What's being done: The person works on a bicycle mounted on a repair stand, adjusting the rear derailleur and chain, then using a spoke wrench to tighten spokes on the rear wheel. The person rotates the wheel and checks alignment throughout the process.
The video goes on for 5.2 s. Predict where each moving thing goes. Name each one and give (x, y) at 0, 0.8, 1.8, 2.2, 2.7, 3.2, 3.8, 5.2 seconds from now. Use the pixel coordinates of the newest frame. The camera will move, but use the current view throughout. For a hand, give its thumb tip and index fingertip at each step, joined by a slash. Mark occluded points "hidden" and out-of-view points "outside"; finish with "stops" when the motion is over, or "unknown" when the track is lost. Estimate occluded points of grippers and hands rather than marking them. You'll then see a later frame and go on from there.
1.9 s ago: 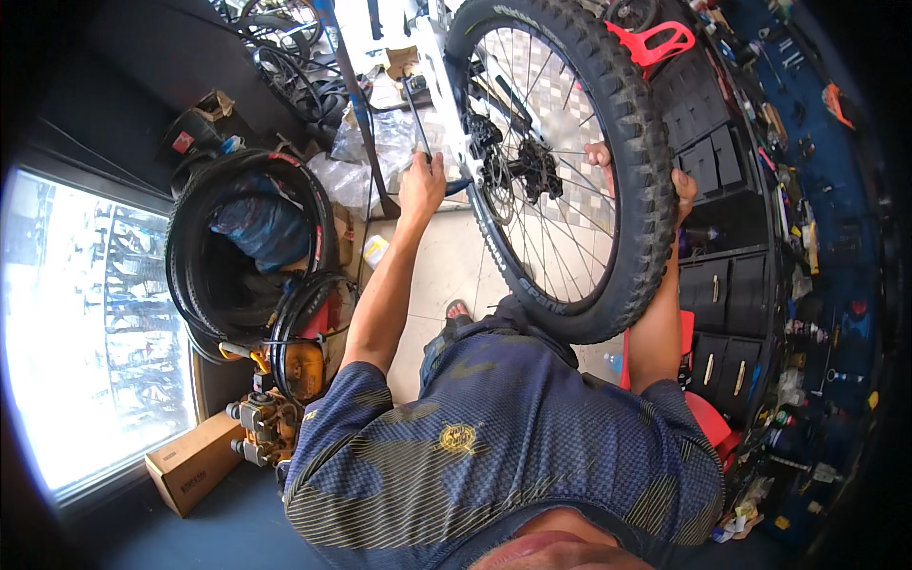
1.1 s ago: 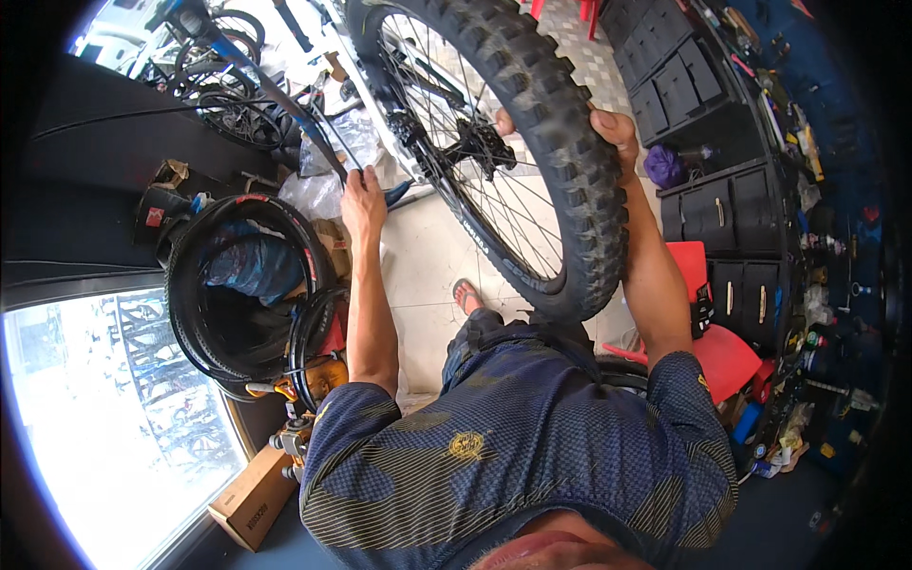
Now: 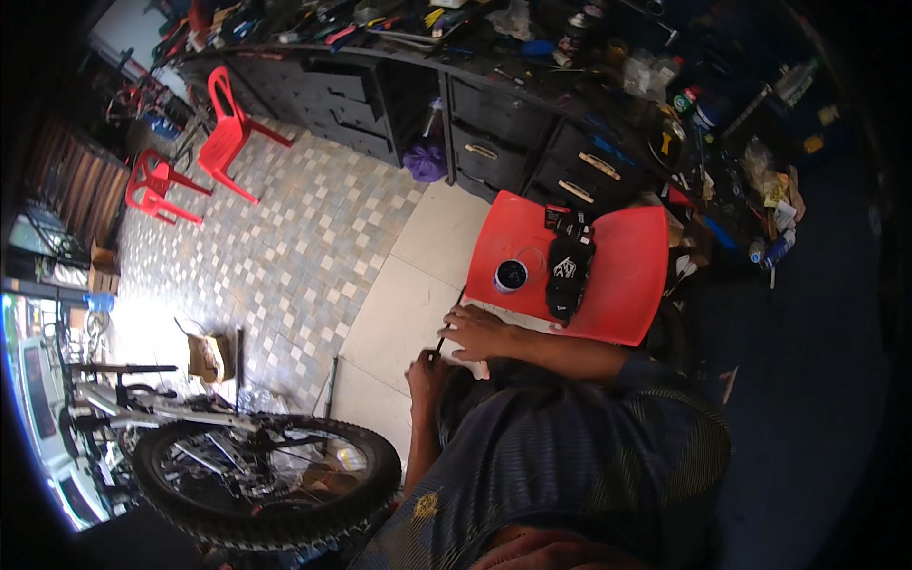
long silver hex key: hidden hidden (441, 177) (400, 454) outside (232, 530) (235, 521) (244, 529)
left hand: (434, 353)/(431, 349) (349, 170)/(355, 182) (427, 341)/(425, 328) outside (328, 564)/(315, 560) (253, 491)/(243, 486) stops
right hand: (453, 346)/(440, 325) (580, 94)/(586, 85) (454, 142)/(439, 141) (421, 454)/(389, 425) outside (235, 533)/(223, 526) (235, 527)/(228, 514) (256, 536)/(241, 522)

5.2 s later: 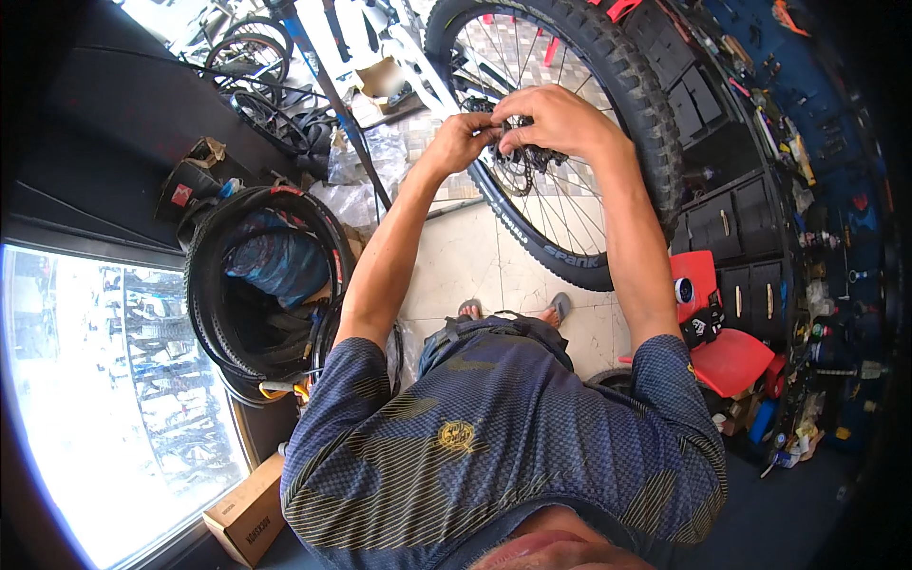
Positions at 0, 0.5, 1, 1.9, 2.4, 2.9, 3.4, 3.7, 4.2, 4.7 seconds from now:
long silver hex key: (499, 125) (502, 101) (506, 123) (486, 106) (502, 94) (500, 103) (496, 94) (495, 103) (490, 114) (494, 129)
right hand: (503, 143)/(504, 120) (503, 100)/(517, 83) (510, 116)/(499, 104) (506, 115)/(503, 102) (499, 99)/(511, 87) (503, 114)/(515, 104) (538, 120)/(511, 111) (517, 136)/(517, 130) (512, 163)/(501, 131) (496, 151)/(504, 133)

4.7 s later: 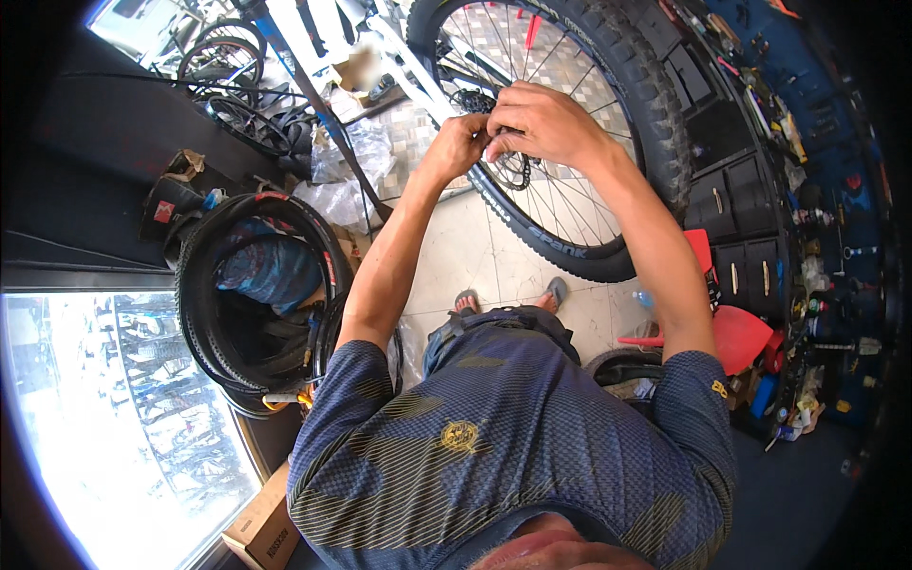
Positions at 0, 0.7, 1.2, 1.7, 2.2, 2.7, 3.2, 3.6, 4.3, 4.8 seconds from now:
rear bicycle wheel with knobby tire: (547, 131) (547, 131) (547, 131) (547, 131) (491, 138) (486, 127) (497, 82) stops
long silver hex key: (492, 125) (467, 111) (490, 115) (523, 314) (642, 298) (653, 267) (629, 264) (621, 255) (639, 200) (623, 110)
left hand: (492, 136)/(494, 132) (491, 142)/(495, 136) (500, 141)/(500, 131) (481, 230)/(484, 236) (516, 228)/(506, 226) (503, 209)/(510, 212) (554, 399)/(683, 182) (458, 209)/(514, 173) (571, 315)/(565, 327) (574, 210)/(570, 224)
right hand: (495, 150)/(502, 129) (460, 95)/(487, 95) (492, 115)/(490, 108) (523, 320)/(517, 304) (638, 299)/(640, 294) (649, 268)/(647, 265) (625, 264)/(625, 261) (618, 253)/(617, 250) (644, 204)/(634, 192) (626, 111)/(621, 112)

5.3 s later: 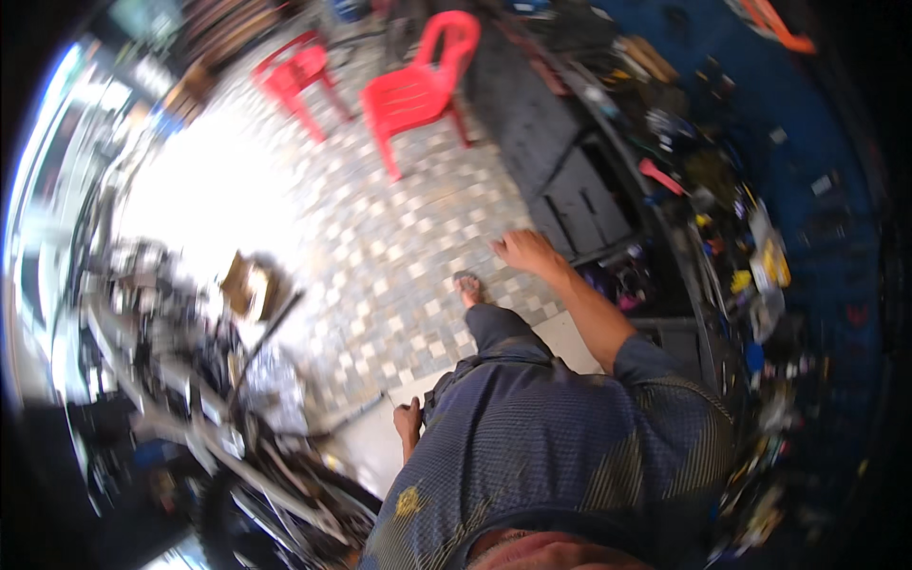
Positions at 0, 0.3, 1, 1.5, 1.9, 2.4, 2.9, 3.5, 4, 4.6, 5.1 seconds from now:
long silver hex key: (496, 245) (637, 115) hidden hidden hidden hidden hidden hidden hidden hidden hidden
black bicycle crank arm: hidden hidden (246, 426) (252, 447) (228, 439) (220, 410) (268, 413) (286, 429) (273, 419) stops
left hand: (417, 397)/(415, 410) (381, 265)/(376, 269) (341, 320)/(335, 328) (270, 454)/(275, 466) (247, 438)/(252, 453) (229, 376)/(222, 398) (273, 379)/(266, 395) (306, 428)/(303, 423) (297, 427)/(289, 422) (388, 385)/(395, 375) (415, 417)/(421, 408)
right hand: (489, 243)/(508, 242) (634, 114)/(642, 122) (459, 22)/outside (86, 257)/(67, 251) (80, 238)/(71, 214) (78, 222)/(77, 202) (80, 220)/(79, 196) (87, 215)/(88, 197) (85, 217)/(84, 197) (188, 314)/(172, 314) (288, 383)/(286, 395)

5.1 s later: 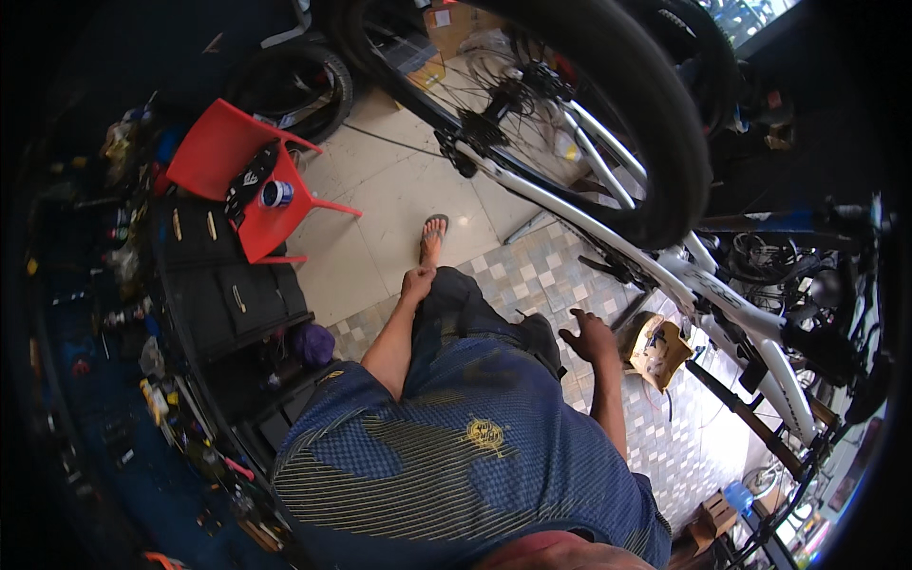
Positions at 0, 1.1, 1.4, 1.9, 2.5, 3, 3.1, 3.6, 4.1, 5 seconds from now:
rear bicycle wheel with knobby tire: (520, 103) (520, 103) (520, 103) (520, 103) (520, 103) (520, 103) (520, 103) (520, 103) (520, 103) (456, 83)
left hand: (434, 269)/(431, 276) (418, 190)/(426, 200) (422, 185)/(429, 195) (437, 177)/(443, 190) (388, 145)/(390, 153) (409, 60)/(418, 61) (422, 46)/(430, 55) (379, 20)/(396, 41) (353, 33)/(388, 35) (349, 42)/(387, 40)
right hand: (562, 334)/(574, 311) (462, 299)/(483, 303) (466, 291)/(485, 296) (454, 287)/(474, 292) (412, 288)/(429, 295) (345, 269)/(358, 283) (354, 234)/(367, 250) (342, 74)/(369, 91) (344, 61)/(367, 82) (338, 55)/(358, 79)

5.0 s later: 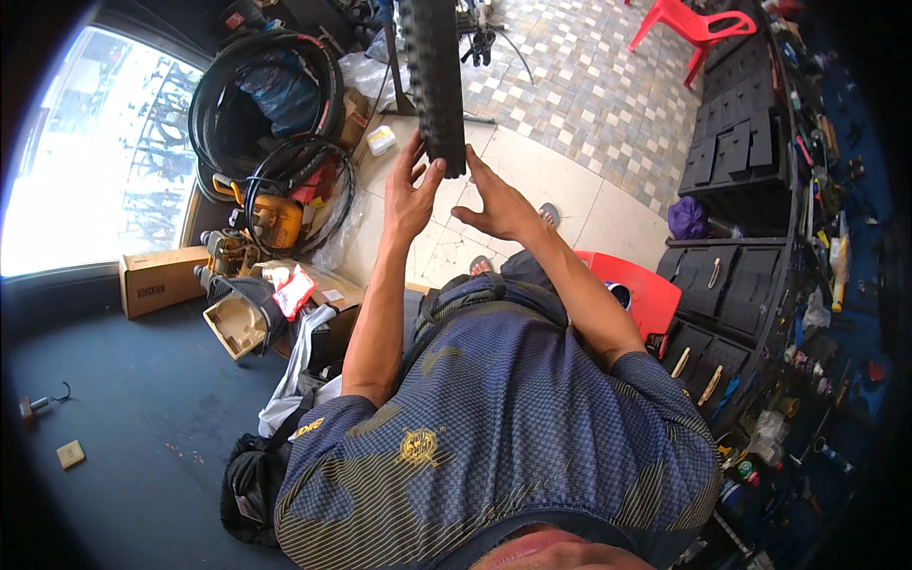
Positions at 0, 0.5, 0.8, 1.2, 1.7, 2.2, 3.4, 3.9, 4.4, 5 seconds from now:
rear bicycle wheel with knobby tire: (432, 57) (431, 56) (431, 55) (431, 43) (419, 8) stops
left hand: (442, 162)/(419, 133) (444, 165)/(420, 137) (442, 166)/(422, 141) (443, 176)/(428, 158) (504, 147)/(504, 151) (474, 78)/(473, 79) (472, 83)/(470, 72) (470, 87)/(468, 81) (473, 84)/(478, 86) (479, 80)/(472, 83)

